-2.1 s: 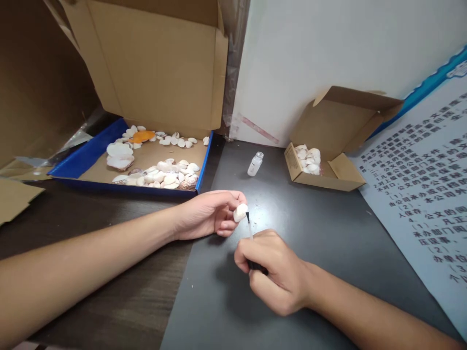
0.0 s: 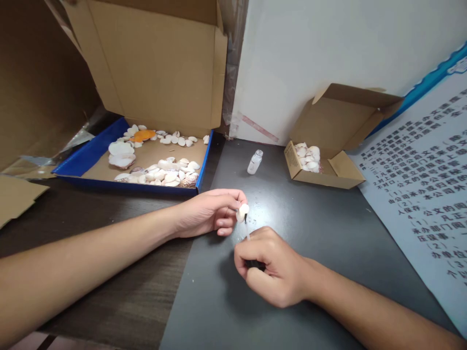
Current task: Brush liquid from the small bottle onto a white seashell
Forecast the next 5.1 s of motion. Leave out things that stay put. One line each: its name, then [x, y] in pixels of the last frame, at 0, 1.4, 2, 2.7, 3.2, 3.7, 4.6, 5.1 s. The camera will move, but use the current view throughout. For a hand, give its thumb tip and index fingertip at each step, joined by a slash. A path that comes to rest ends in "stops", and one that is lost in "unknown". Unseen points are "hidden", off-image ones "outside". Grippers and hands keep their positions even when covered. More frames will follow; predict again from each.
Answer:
black bottle cap with brush: [252, 260] [256, 265] [258, 264] [257, 261] [258, 262] [255, 264] [257, 270] [256, 272]
left hand: [246, 208]/[241, 211] [248, 210]/[240, 213] [251, 209]/[242, 215] [250, 210]/[242, 215] [239, 202]/[232, 205] [248, 213]/[240, 216] [245, 215]/[237, 215] [244, 217]/[236, 217]
right hand: [255, 274]/[253, 284] [259, 279]/[262, 287] [261, 279]/[263, 291] [258, 274]/[256, 290] [260, 276]/[258, 292] [258, 277]/[254, 291] [263, 296]/[262, 294] [257, 296]/[259, 298]

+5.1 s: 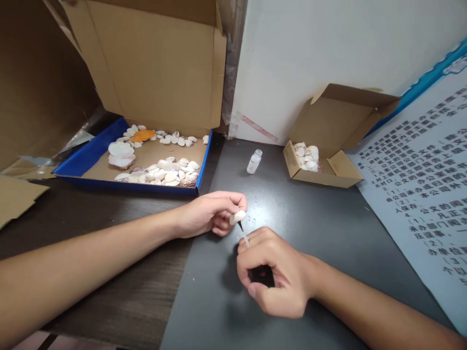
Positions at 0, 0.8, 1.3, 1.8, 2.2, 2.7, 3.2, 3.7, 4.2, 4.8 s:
small white seashell: [238, 216] [237, 212] [240, 212] [246, 209] [247, 211] [245, 210] [245, 213] stops
black bottle cap with brush: [256, 269] [250, 265] [249, 259] [256, 247] [259, 249] [257, 260] [257, 252] [264, 242] [272, 196] [268, 198]
right hand: [256, 292]/[259, 295] [250, 279]/[240, 285] [243, 273]/[232, 279] [247, 259]/[238, 262] [252, 262]/[249, 272] [252, 270]/[246, 278] [248, 265]/[243, 270] [254, 249]/[247, 256] [266, 196]/[266, 198] [263, 200]/[264, 197]

